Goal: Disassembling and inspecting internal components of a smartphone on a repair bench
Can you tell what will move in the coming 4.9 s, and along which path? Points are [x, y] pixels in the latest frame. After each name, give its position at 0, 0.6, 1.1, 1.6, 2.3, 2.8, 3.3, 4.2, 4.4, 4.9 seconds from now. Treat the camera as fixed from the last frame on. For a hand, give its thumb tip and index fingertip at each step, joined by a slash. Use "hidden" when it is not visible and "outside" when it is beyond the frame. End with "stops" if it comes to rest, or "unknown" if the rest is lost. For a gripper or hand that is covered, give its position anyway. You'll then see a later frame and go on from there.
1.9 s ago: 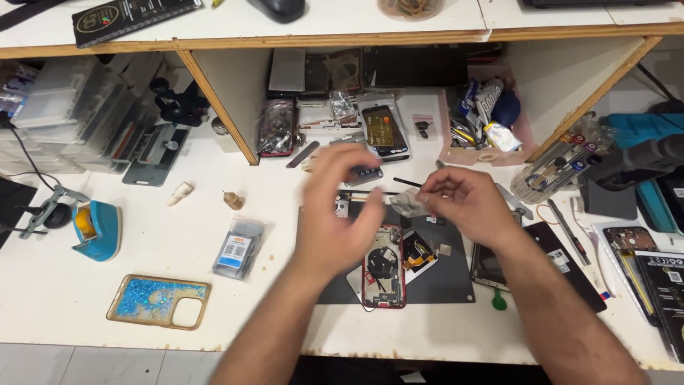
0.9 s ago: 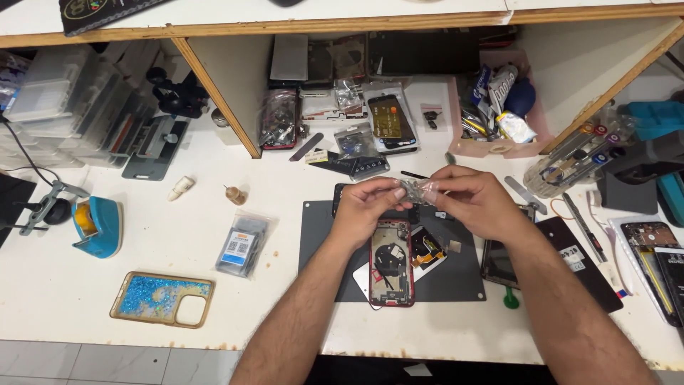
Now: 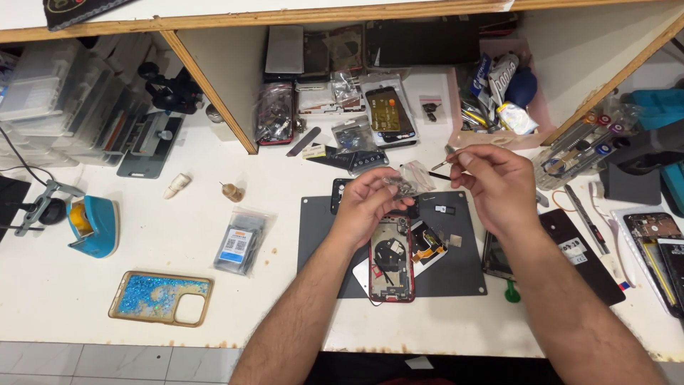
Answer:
left hand: [396, 190]/[399, 174] [395, 189]/[400, 174] [395, 194]/[404, 175] [400, 192]/[399, 172] [411, 197]/[408, 178] [414, 199]/[415, 180] [415, 198]/[414, 180] [408, 194]/[406, 174] [408, 191]/[406, 175] [414, 192]/[410, 179]
right hand: [459, 159]/[456, 153] [445, 169]/[447, 161] [427, 183]/[421, 170] [432, 191]/[428, 174] [435, 194]/[429, 183] [434, 188]/[429, 185] [435, 189]/[428, 183] [430, 192]/[424, 180] [431, 188]/[423, 181] [431, 192]/[428, 177]

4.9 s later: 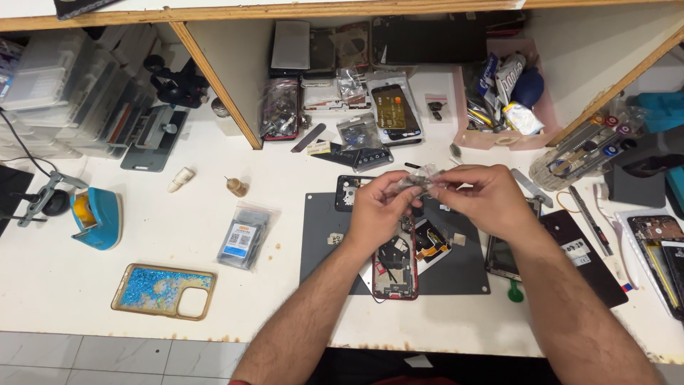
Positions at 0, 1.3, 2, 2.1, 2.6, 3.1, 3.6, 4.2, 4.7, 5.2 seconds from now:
small clear zip bag of phone parts: [417, 181] [411, 193] [415, 206] [414, 210] [415, 210] [417, 208] [414, 199] [416, 199] [421, 198] [409, 205]
right hand: [437, 191]/[433, 175] [436, 188]/[430, 178] [432, 188]/[425, 183] [429, 190]/[424, 187] [431, 193]/[425, 188] [437, 185]/[431, 179] [433, 187]/[424, 183] [431, 196]/[427, 185] [437, 180]/[437, 169] [442, 178]/[442, 161]

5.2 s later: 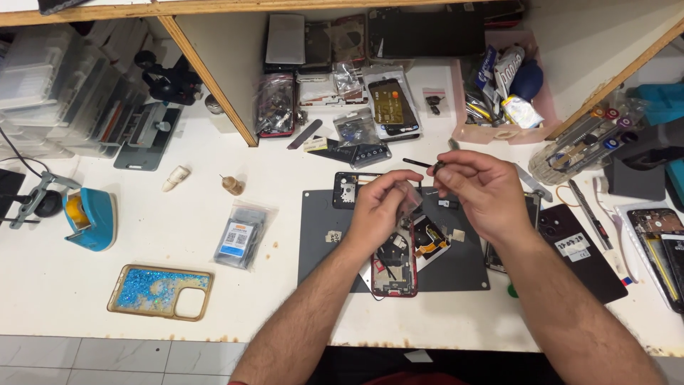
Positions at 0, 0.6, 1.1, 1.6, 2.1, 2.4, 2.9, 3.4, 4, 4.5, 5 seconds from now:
tiny black and silver phone module: [438, 167] [418, 179] [418, 178] [419, 176] [440, 163] [446, 171] [450, 184] [455, 186] [432, 173] hidden hidden
left hand: [405, 189]/[422, 176] [410, 184]/[418, 179] [412, 184]/[414, 176] [405, 186]/[414, 177] [401, 179]/[414, 175] [407, 181]/[418, 177] [410, 184]/[419, 180] [410, 186]/[419, 180] [411, 190]/[408, 159] [417, 192]/[410, 168] [421, 195]/[423, 172]
right hand: [441, 174]/[441, 157] [428, 183]/[428, 173] [425, 189]/[425, 169] [426, 182]/[423, 167] [442, 176]/[445, 158] [444, 182]/[452, 162] [446, 186]/[456, 177] [450, 196]/[461, 179] [432, 183]/[431, 164] [423, 188]/[417, 181] [432, 189]/[433, 178]

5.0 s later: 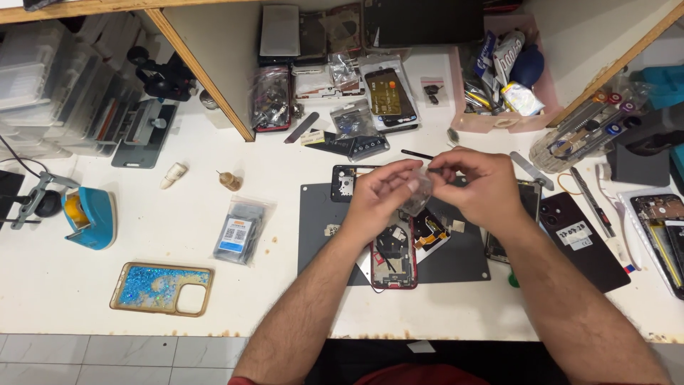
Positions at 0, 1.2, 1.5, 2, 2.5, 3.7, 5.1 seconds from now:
small clear zip bag of phone parts: [417, 192] [416, 188] [409, 185] [429, 172] [417, 175] [354, 155] [297, 189]
red opened phone housing: [393, 246] [393, 246] [393, 246] [393, 246] [393, 246] [393, 246] [408, 208]
left hand: [419, 185]/[421, 162] [410, 172]/[427, 177] [401, 166]/[429, 169] [432, 197]/[439, 198] [423, 190]/[431, 180] [338, 142]/[343, 133] [389, 181]/[419, 185]
right hand: [430, 180]/[431, 168] [435, 182]/[427, 170] [429, 177]/[420, 169] [427, 135]/[423, 141] [420, 154]/[412, 150] [401, 207]/[397, 198] [426, 156]/[416, 150]

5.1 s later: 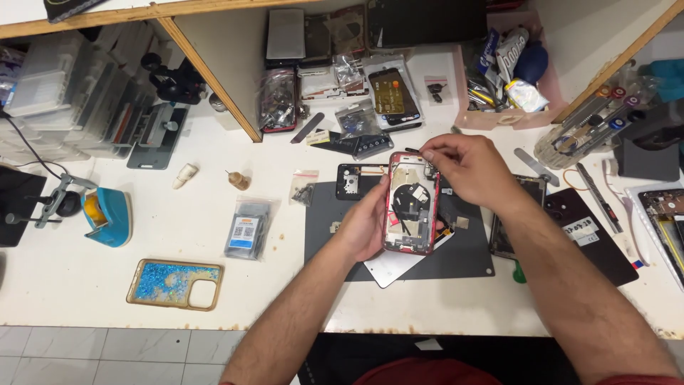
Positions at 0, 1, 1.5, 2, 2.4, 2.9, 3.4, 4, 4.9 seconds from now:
red opened phone housing: [411, 203] [403, 196] [402, 197] [404, 197] [404, 197] [405, 198] [401, 196] stops
small black flex-cable component: [430, 169] [423, 162] [439, 153] [440, 153] [436, 156] [405, 178] hidden hidden hidden
left hand: [392, 176]/[423, 181] [379, 173]/[407, 168] [378, 174]/[412, 169] [377, 175]/[412, 169] [373, 175]/[409, 169] [370, 178]/[404, 174] [367, 177]/[403, 173] stops
right hand: [429, 151]/[419, 146] [429, 173]/[428, 153] [453, 159]/[447, 146] [449, 167]/[457, 154] [446, 167]/[454, 146] [415, 184]/[411, 171] [395, 221]/[393, 203] [394, 214]/[392, 205] [418, 183]/[416, 169]

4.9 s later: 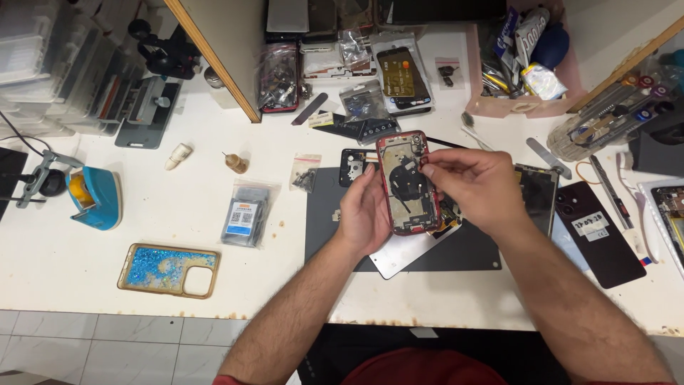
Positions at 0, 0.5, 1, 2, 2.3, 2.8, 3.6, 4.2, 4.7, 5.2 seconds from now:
small clear zip bag of phone parts: [303, 173] [303, 173] [303, 173] [303, 173] [303, 173] [299, 173] [412, 181] [410, 199] [396, 181] [391, 130]
red opened phone housing: [408, 183] [406, 182] [395, 183] [406, 186] [408, 190] [405, 183] [409, 185] [409, 190] [393, 179] [393, 134]
left hand: [371, 165]/[408, 158] [373, 163]/[402, 153] [386, 174]/[390, 162] [400, 191]/[393, 156] [397, 193]/[398, 171] [393, 181]/[393, 165] [384, 171]/[406, 159] [413, 191]/[412, 167] [395, 181]/[393, 162] [359, 163]/[368, 153]
right hand: [427, 173]/[426, 159] [412, 180]/[409, 173] [428, 180]/[421, 166] [414, 173]/[414, 158] [381, 165]/[378, 151] [301, 175]/[310, 158] [425, 168]/[416, 159] [415, 178]/[411, 171] [419, 180]/[423, 161] [416, 139]/[408, 136]

